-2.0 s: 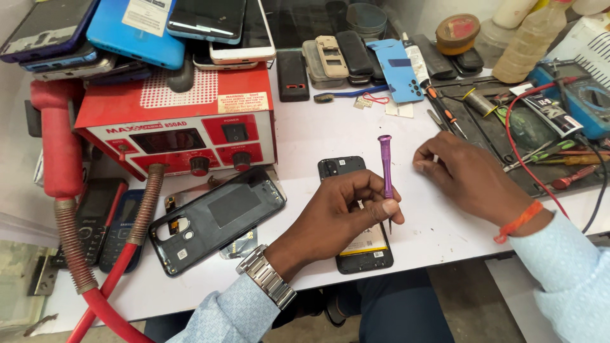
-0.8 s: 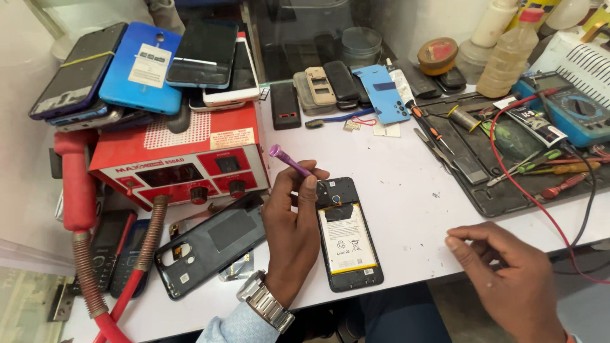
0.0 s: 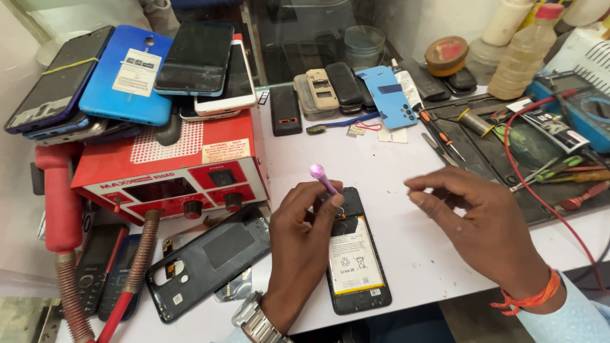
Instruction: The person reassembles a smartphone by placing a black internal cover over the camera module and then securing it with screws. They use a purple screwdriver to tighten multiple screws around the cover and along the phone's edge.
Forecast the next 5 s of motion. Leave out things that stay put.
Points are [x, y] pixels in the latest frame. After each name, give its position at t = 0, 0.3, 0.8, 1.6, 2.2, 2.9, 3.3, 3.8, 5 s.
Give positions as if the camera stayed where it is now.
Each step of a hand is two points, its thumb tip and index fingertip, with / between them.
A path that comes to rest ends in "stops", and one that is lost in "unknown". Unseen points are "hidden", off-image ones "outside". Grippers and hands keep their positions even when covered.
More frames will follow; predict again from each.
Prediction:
purple screwdriver: [329, 188] [364, 194] [394, 214] [380, 225] [414, 224] [438, 199] [420, 221] [443, 191] [416, 203]
left hand: [340, 198]/[341, 190] [357, 217]/[357, 199] [307, 206]/[320, 185] [349, 244]/[346, 210] [358, 252]/[347, 216] [355, 272]/[348, 234] [360, 284]/[356, 253] [358, 286]/[357, 254] [356, 267]/[351, 229]
right hand: [417, 200]/[412, 185] [355, 208]/[347, 185] [394, 215]/[373, 185] [390, 231]/[367, 194] [414, 220]/[393, 191] [418, 210]/[418, 199] [431, 227]/[416, 217] [425, 200]/[420, 193] [417, 205]/[409, 196]

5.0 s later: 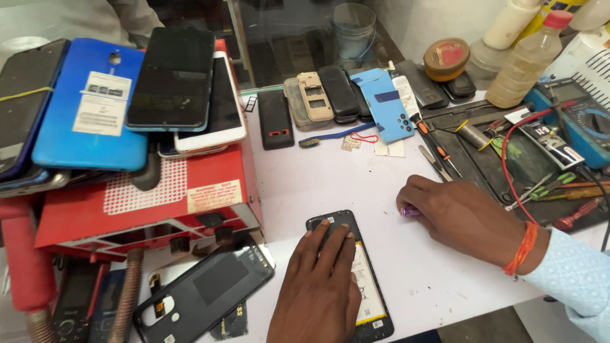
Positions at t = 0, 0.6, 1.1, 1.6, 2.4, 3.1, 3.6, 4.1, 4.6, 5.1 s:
purple screwdriver: [410, 212] [380, 224] [379, 219] [379, 215] [394, 201] [407, 206] [394, 207] [391, 207] [377, 197] [370, 191]
left hand: [350, 279]/[344, 240] [349, 268]/[346, 231] [350, 266]/[338, 221] [352, 269]/[340, 219] [350, 268]/[340, 219] [345, 266]/[337, 220] [345, 266]/[337, 221] [343, 267]/[337, 221] [342, 256]/[345, 222] [366, 214]/[358, 207]
right hand: [411, 214]/[403, 205] [376, 230]/[373, 219] [372, 230]/[369, 215] [367, 228]/[371, 211] [375, 217]/[374, 213] [409, 206]/[400, 198] [392, 209]/[384, 203] [388, 210]/[381, 205] [362, 211]/[383, 204] [352, 207]/[376, 199]

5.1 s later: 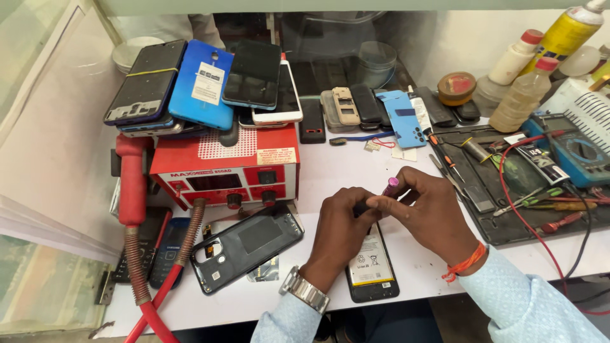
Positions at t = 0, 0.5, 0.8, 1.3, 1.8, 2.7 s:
right hand: [371, 203]/[392, 199] [379, 197]/[380, 192] [376, 198]/[376, 189] [374, 201]/[378, 194] [373, 201]/[385, 196] [376, 195]/[371, 196]

